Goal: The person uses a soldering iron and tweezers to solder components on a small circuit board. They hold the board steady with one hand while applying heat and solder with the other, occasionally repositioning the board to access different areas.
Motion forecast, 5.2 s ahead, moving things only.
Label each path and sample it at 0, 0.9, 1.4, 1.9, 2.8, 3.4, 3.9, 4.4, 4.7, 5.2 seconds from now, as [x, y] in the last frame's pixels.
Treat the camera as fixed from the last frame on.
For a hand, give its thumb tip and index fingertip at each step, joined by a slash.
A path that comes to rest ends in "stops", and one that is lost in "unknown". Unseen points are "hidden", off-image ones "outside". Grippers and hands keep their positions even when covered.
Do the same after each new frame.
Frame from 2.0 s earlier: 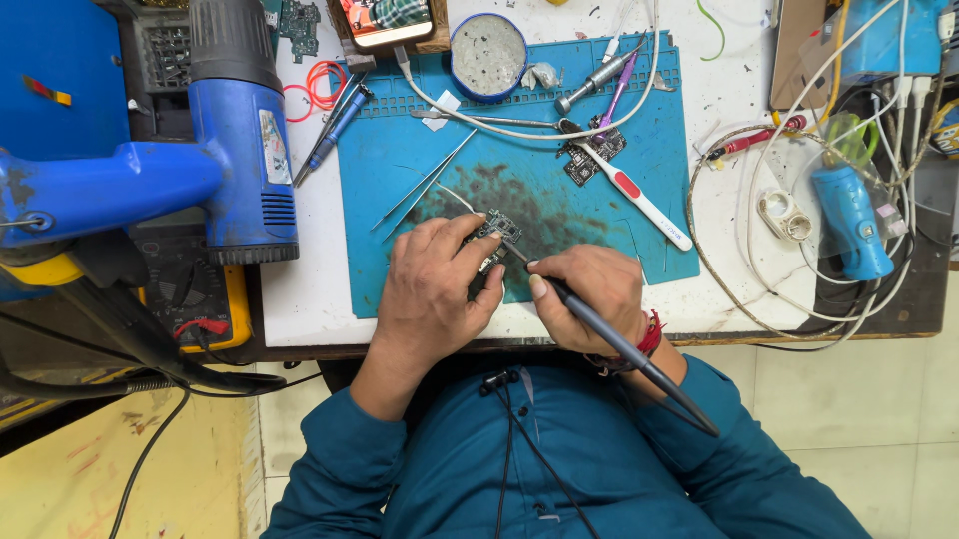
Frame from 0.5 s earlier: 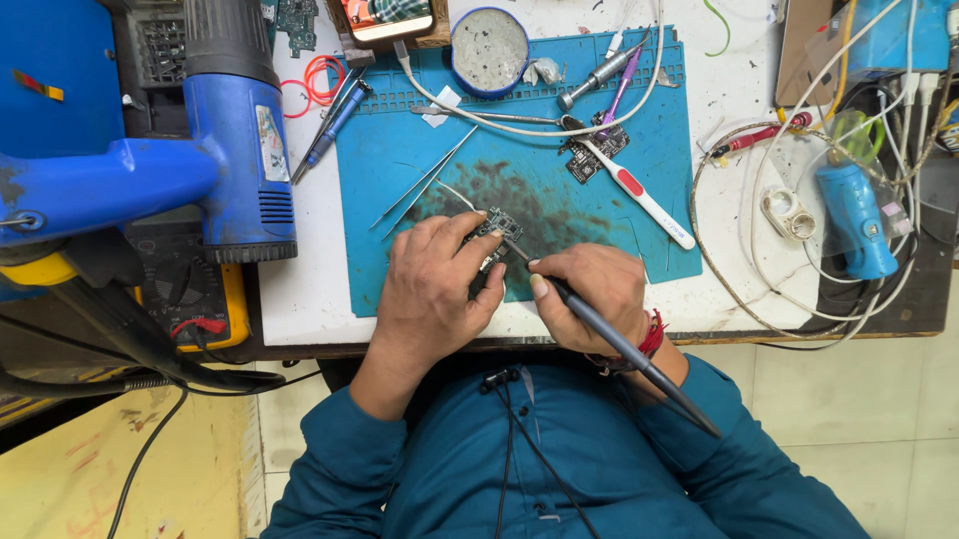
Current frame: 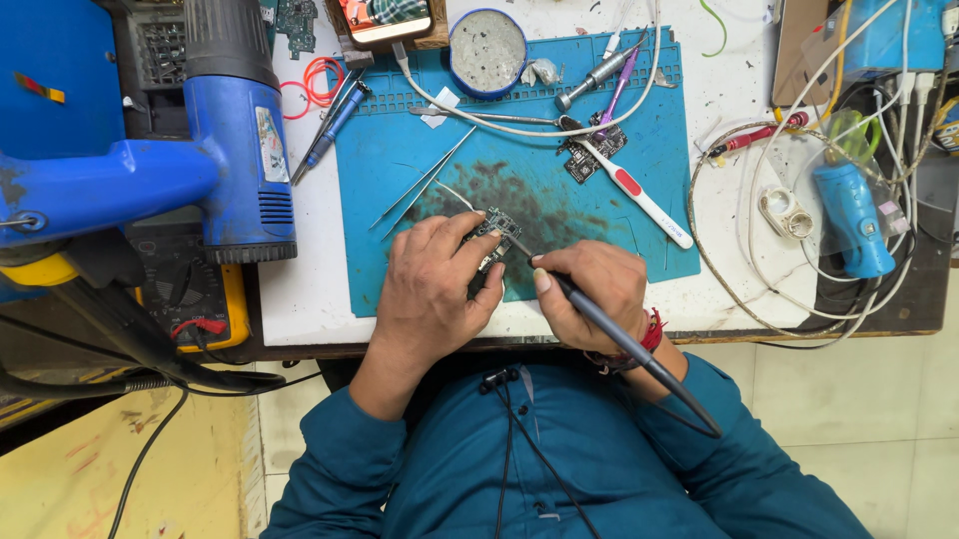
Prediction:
grey soldering iron: [595, 314] [595, 314] [608, 301] [616, 288] [601, 307] stops
left hand: [500, 271]/[497, 233] [500, 271]/[497, 233] [499, 269]/[496, 227] [505, 283]/[490, 196] [514, 284]/[489, 198] stops
right hand: [540, 272]/[543, 263] [539, 272]/[542, 264] [558, 256]/[564, 243] [556, 249]/[571, 228] [545, 267]/[549, 259] stops

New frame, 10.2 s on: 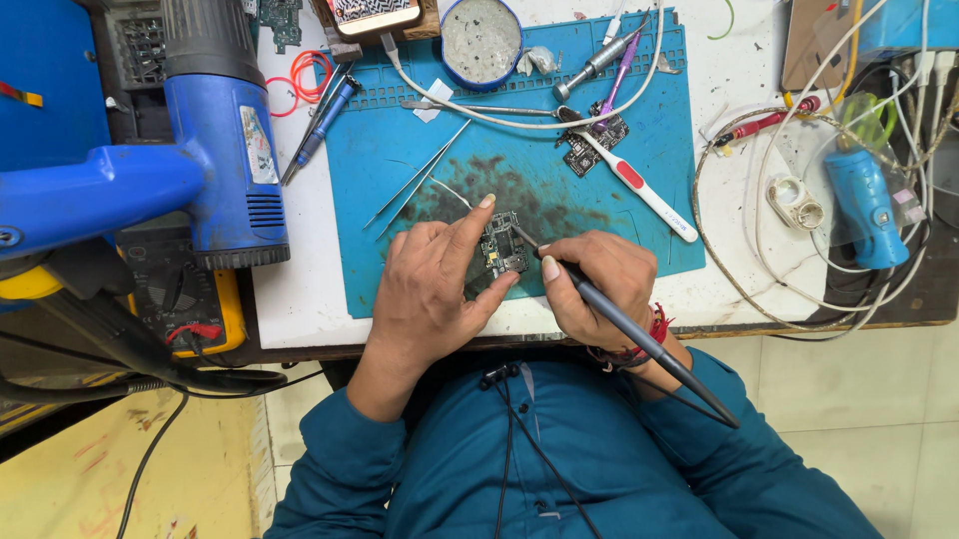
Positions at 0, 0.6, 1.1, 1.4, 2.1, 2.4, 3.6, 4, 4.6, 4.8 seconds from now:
grey soldering iron: [601, 301] [600, 301] [602, 302] [603, 285] [628, 276] [613, 282] stops
right hand: [549, 259]/[548, 252] [550, 260]/[551, 252] [549, 258]/[550, 253] [555, 241]/[571, 225] [567, 239]/[573, 222] [555, 243]/[558, 244] [545, 248]/[551, 249] stops

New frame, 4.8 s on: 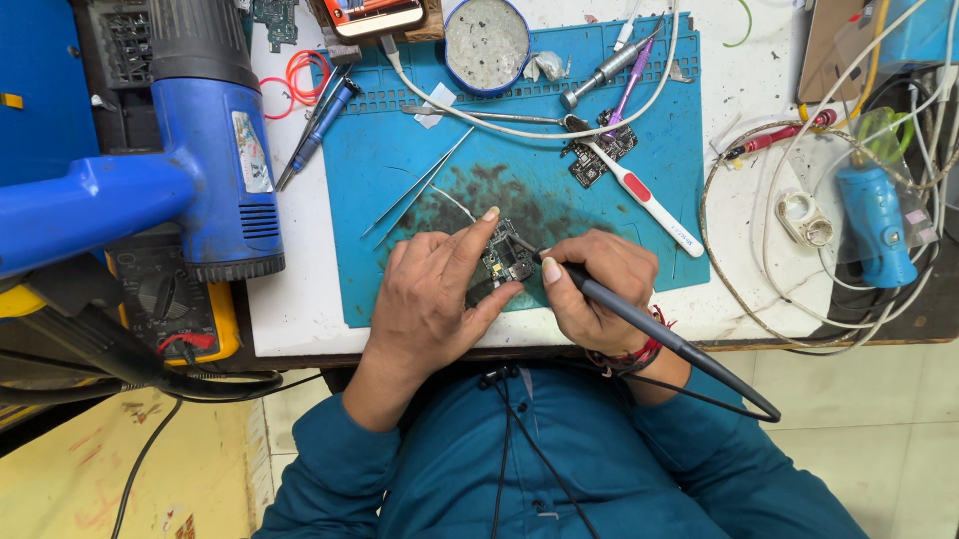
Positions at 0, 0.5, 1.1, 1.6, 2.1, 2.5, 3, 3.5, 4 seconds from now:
grey soldering iron: [611, 299] [610, 299] [611, 297] [611, 299] [611, 298] [611, 298] [611, 298] [614, 288] [552, 269]
small green circuit board with white wires: [505, 255] [505, 254] [505, 253] [506, 253] [506, 254] [506, 254] [505, 253] [504, 251] [493, 239]
left hand: [520, 292]/[489, 208] [518, 291]/[491, 209] [519, 292]/[491, 208] [520, 291]/[489, 208] [519, 292]/[490, 208] [518, 291]/[491, 207] [518, 291]/[491, 207] [516, 287]/[489, 206] [432, 205]/[407, 166]
right hand: [546, 257]/[553, 256] [548, 256]/[551, 255] [548, 256]/[553, 254] [548, 255]/[553, 256] [547, 255]/[554, 253] [546, 256]/[553, 255] [546, 255]/[553, 254] [561, 246]/[563, 238] [505, 260]/[522, 215]

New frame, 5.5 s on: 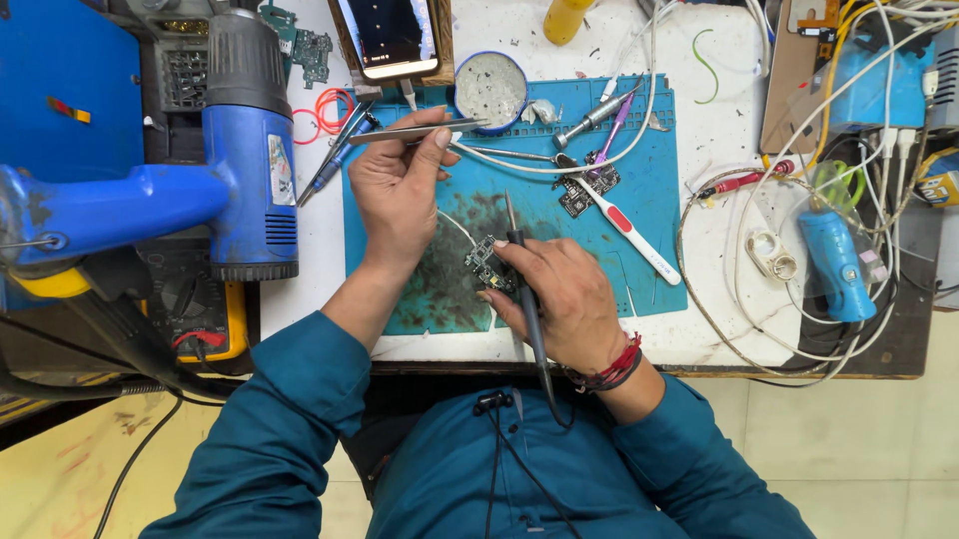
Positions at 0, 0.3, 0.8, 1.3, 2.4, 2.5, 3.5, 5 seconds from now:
grey soldering iron: [526, 293] [525, 293] [526, 294] [530, 294] [596, 312] [596, 312] [597, 314] [600, 319]
metal tweezers: [420, 130] [420, 129] [420, 129] [394, 152] [428, 257] stops
left hand: [442, 135]/[440, 113] [446, 134]/[443, 114] [445, 132]/[445, 115] [429, 159]/[429, 146] [462, 255]/[461, 244] stops
right hand: [488, 295]/[500, 240] [489, 296]/[501, 241] [488, 296]/[500, 241] [488, 298]/[504, 240] [536, 275]/[543, 272] stops

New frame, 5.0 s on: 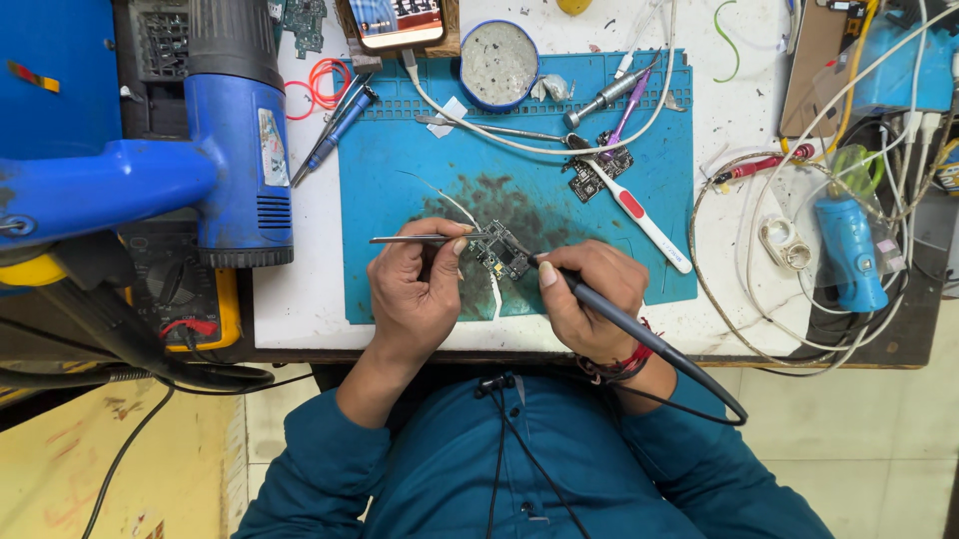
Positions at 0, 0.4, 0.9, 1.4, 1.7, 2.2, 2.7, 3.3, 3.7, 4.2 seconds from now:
grey soldering iron: [607, 307] [548, 301] [890, 263] [621, 264] [589, 304] [585, 314] stops
right hand: [544, 262]/[548, 260] [516, 268]/[522, 240] [841, 298]/[861, 220] [575, 245]/[590, 208] [534, 274]/[549, 259] [532, 270]/[542, 270] stops

